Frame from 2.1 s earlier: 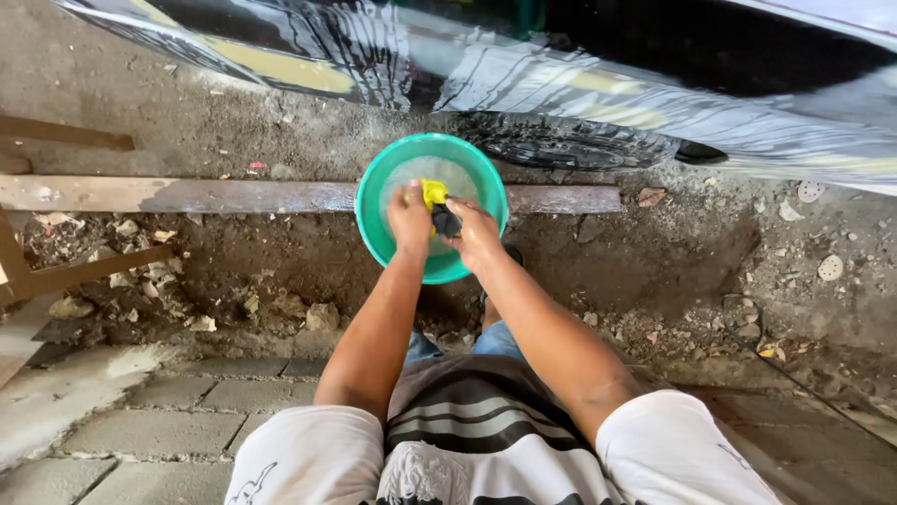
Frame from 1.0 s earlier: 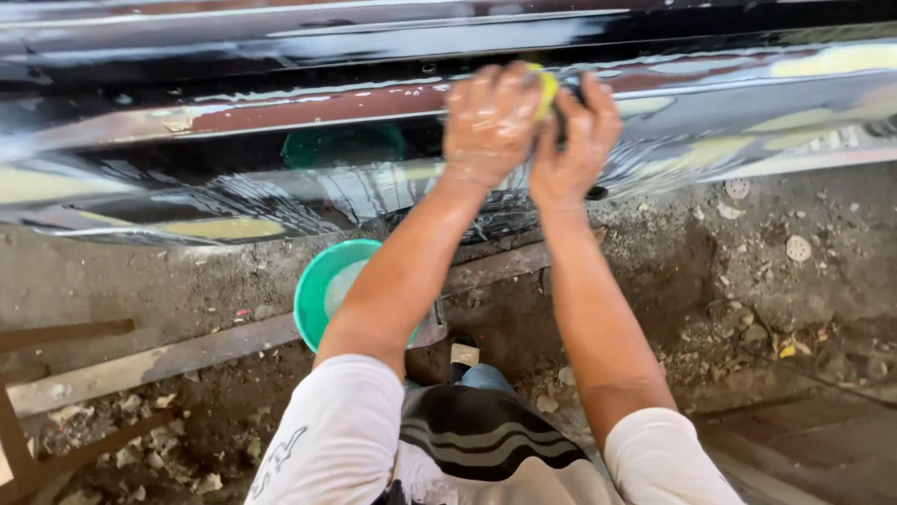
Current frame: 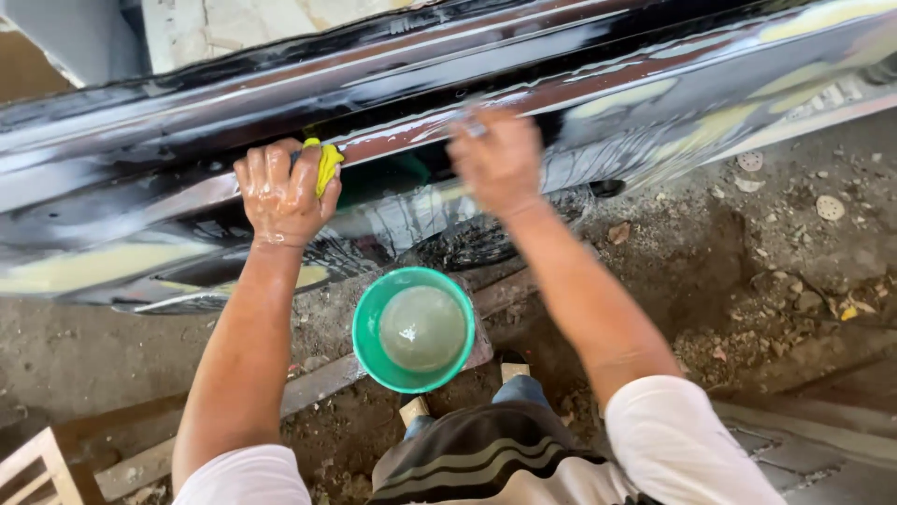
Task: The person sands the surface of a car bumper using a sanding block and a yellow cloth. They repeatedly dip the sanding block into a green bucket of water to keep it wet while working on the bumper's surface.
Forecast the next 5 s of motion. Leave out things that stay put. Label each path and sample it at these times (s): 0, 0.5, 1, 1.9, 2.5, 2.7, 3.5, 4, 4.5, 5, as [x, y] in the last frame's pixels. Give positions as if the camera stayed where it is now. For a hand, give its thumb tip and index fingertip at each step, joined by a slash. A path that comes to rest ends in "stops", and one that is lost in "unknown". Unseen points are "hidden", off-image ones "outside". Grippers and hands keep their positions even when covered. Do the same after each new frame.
yellow cloth: [325, 164] [364, 171] [356, 162] [333, 160] [330, 162] [336, 157] [382, 149] [381, 152] [364, 151] [364, 150]
dark sanding block: [474, 126] [492, 119] [463, 127] [428, 135] [413, 143] [581, 100] [421, 149] [418, 144] [403, 147] [431, 142]
left hand: [332, 169]/[317, 146] [372, 174]/[357, 150] [356, 179]/[344, 153] [346, 169]/[327, 148] [340, 167]/[321, 146] [346, 165]/[327, 141] [388, 157]/[371, 138] [389, 160]/[373, 140] [376, 158]/[358, 143] [374, 156]/[356, 143]
right hand: [455, 141]/[450, 126] [472, 140]/[472, 130] [452, 142]/[450, 130] [413, 149]/[414, 132] [401, 156]/[401, 138] [539, 92]/[542, 79] [416, 167]/[415, 149] [416, 155]/[416, 138] [386, 164]/[385, 145] [413, 156]/[412, 142]

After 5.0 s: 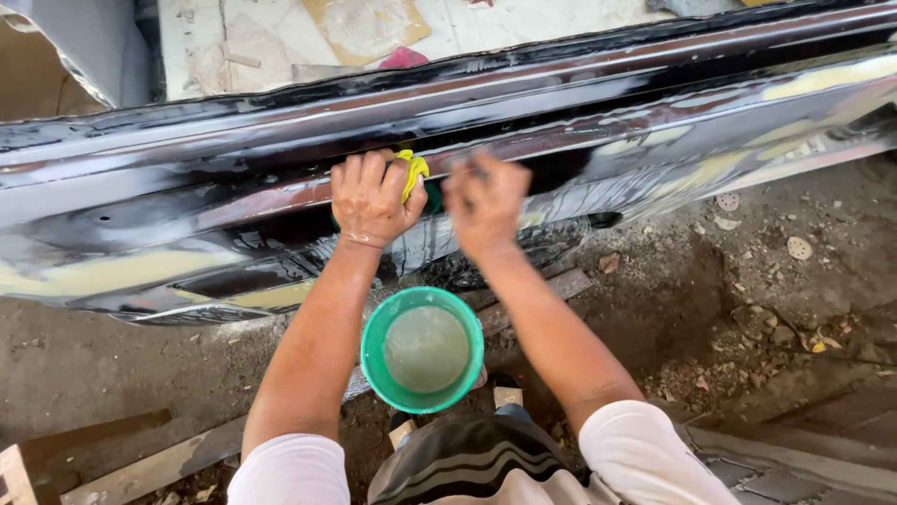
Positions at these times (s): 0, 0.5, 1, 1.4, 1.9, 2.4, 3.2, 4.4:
yellow cloth: [412, 171] [414, 171] [496, 163] [613, 118] [436, 156] [341, 179] [334, 187] [335, 186]
dark sanding block: [474, 167] [472, 166] [534, 160] [691, 119] [699, 110] [407, 176] [569, 148] hidden
left hand: [421, 177]/[406, 164] [421, 178]/[407, 165] [498, 171]/[486, 156] [601, 135]/[610, 125] [440, 165]/[432, 152] [349, 186]/[332, 171] stops
right hand: [455, 179]/[456, 166] [454, 176]/[457, 158] [540, 161]/[542, 157] [677, 117]/[690, 101] [688, 113]/[700, 96] [394, 199]/[391, 179] [553, 147]/[562, 137] [451, 177]/[456, 165]

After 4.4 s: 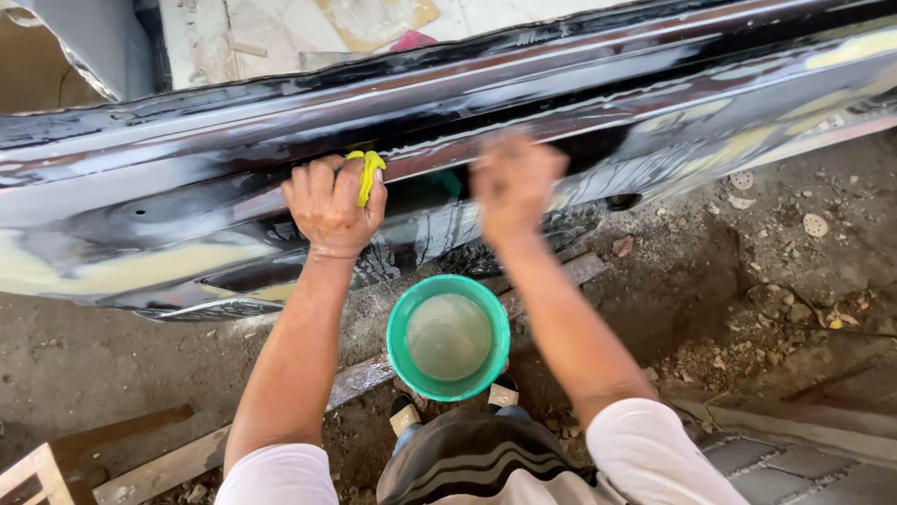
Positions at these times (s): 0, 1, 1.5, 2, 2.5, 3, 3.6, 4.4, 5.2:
dark sanding block: hidden hidden hidden hidden hidden hidden [419, 181] [631, 128] [680, 190]
left hand: [375, 170]/[359, 161] [374, 171]/[358, 164] [374, 171]/[358, 164] [372, 169]/[356, 163] [372, 169]/[354, 163] [373, 171]/[358, 162] [377, 172]/[361, 166] [378, 172]/[362, 166] [624, 122]/[631, 108]
right hand: [482, 162]/[488, 150] [528, 142]/[550, 125] [527, 153]/[533, 142] [499, 153]/[507, 137] [496, 160]/[506, 143] [495, 153]/[508, 138] [418, 196]/[416, 182] [618, 124]/[626, 116] [661, 182]/[678, 166]

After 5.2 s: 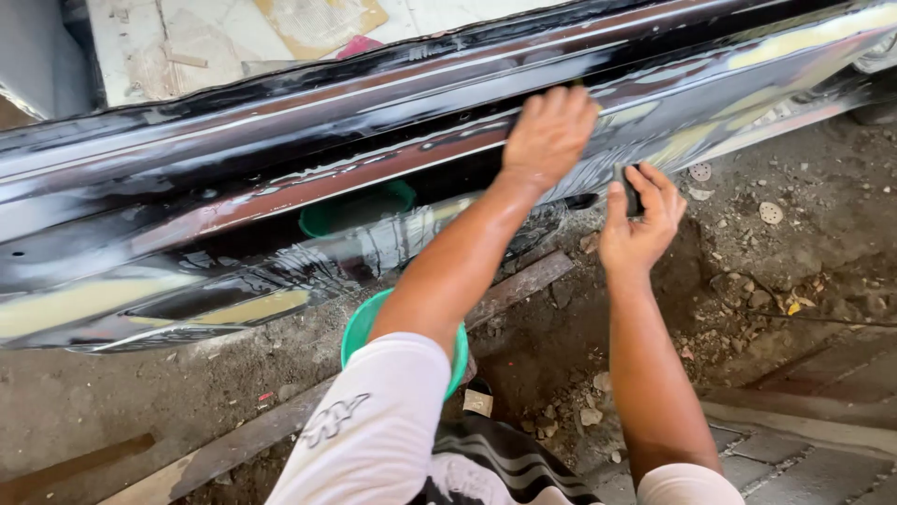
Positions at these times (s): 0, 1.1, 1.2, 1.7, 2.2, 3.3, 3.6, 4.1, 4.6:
dark sanding block: [632, 194] [544, 144] [480, 165] [509, 154] [544, 151] [552, 156] [338, 201] [357, 196] hidden
left hand: [575, 128]/[581, 114] [286, 206]/[268, 201] [293, 203]/[274, 198] [295, 204]/[276, 201] [294, 205]/[272, 199] [299, 206]/[278, 201] stops
right hand: [614, 186]/[629, 170] [532, 142]/[541, 135] [469, 156]/[490, 133] [493, 150]/[501, 137] [517, 149]/[525, 138] [541, 155]/[550, 144] [341, 222]/[337, 204] [348, 218]/[346, 199] [401, 196]/[403, 182]

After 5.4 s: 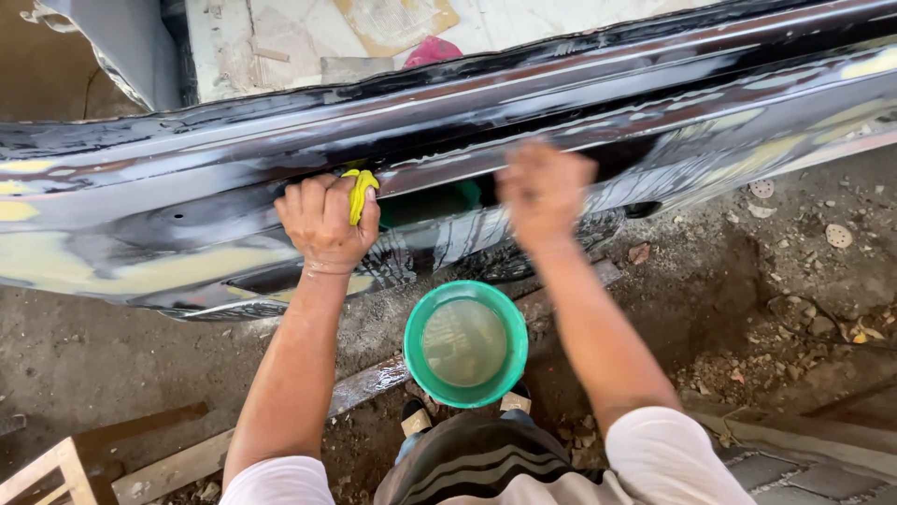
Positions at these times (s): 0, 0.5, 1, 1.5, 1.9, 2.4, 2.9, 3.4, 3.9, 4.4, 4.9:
yellow cloth: [360, 191] [362, 191] [361, 193] [360, 193] [358, 190] [362, 193] [364, 194] [364, 195] [383, 188] [463, 164] [535, 142]
dark sanding block: hidden [466, 170] [431, 182] [424, 183] hidden hidden hidden [557, 167] [658, 136] [728, 194] [688, 157]
left hand: [370, 187]/[352, 180] [371, 190]/[354, 180] [372, 192]/[352, 182] [371, 191]/[352, 182] [368, 187]/[350, 180] [372, 189]/[353, 181] [375, 190]/[356, 182] [373, 190]/[356, 184] [394, 187]/[377, 177] [680, 120]/[689, 108] [528, 157]/[526, 142]
right hand: [508, 169]/[511, 158] [457, 189]/[463, 174] [419, 201]/[422, 183] [425, 199]/[428, 179] [449, 193]/[453, 181] [487, 181]/[493, 170] [523, 166]/[532, 149] [547, 154]/[562, 139] [649, 135]/[661, 121] [716, 192]/[729, 178] [674, 158]/[690, 143]

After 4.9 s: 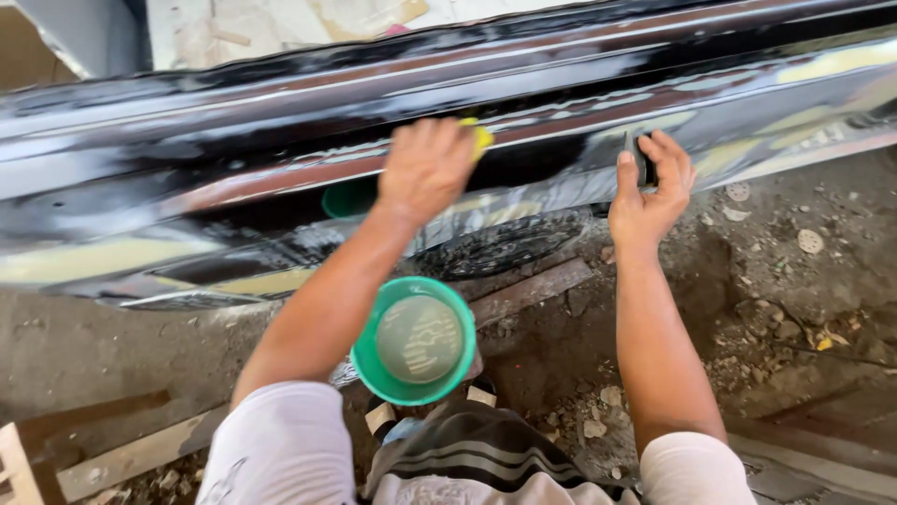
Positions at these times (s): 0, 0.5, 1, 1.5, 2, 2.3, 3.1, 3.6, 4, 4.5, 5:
yellow cloth: [476, 137] [253, 200] [247, 202] [241, 202] [243, 202] [244, 206] [253, 206] [251, 204] [280, 197] [492, 153] [573, 204]
dark sanding block: [639, 157] [298, 193] [366, 175] [336, 190] [322, 188] [519, 159] [324, 194] [334, 199] [508, 186] [694, 172] [578, 255]
left hand: [470, 153]/[467, 137] [263, 201]/[242, 187] [258, 198]/[237, 189] [254, 197]/[234, 187] [255, 199]/[235, 190] [254, 201]/[234, 194] [265, 202]/[243, 195] [261, 199]/[241, 191] [293, 190]/[271, 182] [488, 161]/[485, 146] [568, 224]/[572, 206]
right hand: [625, 158]/[641, 143] [302, 222]/[300, 208] [371, 190]/[373, 176] [340, 210]/[341, 199] [324, 207]/[324, 197] [509, 154]/[521, 143] [321, 215]/[319, 200] [342, 216]/[345, 206] [462, 163]/[465, 154] [682, 164]/[692, 153] [598, 247]/[591, 241]

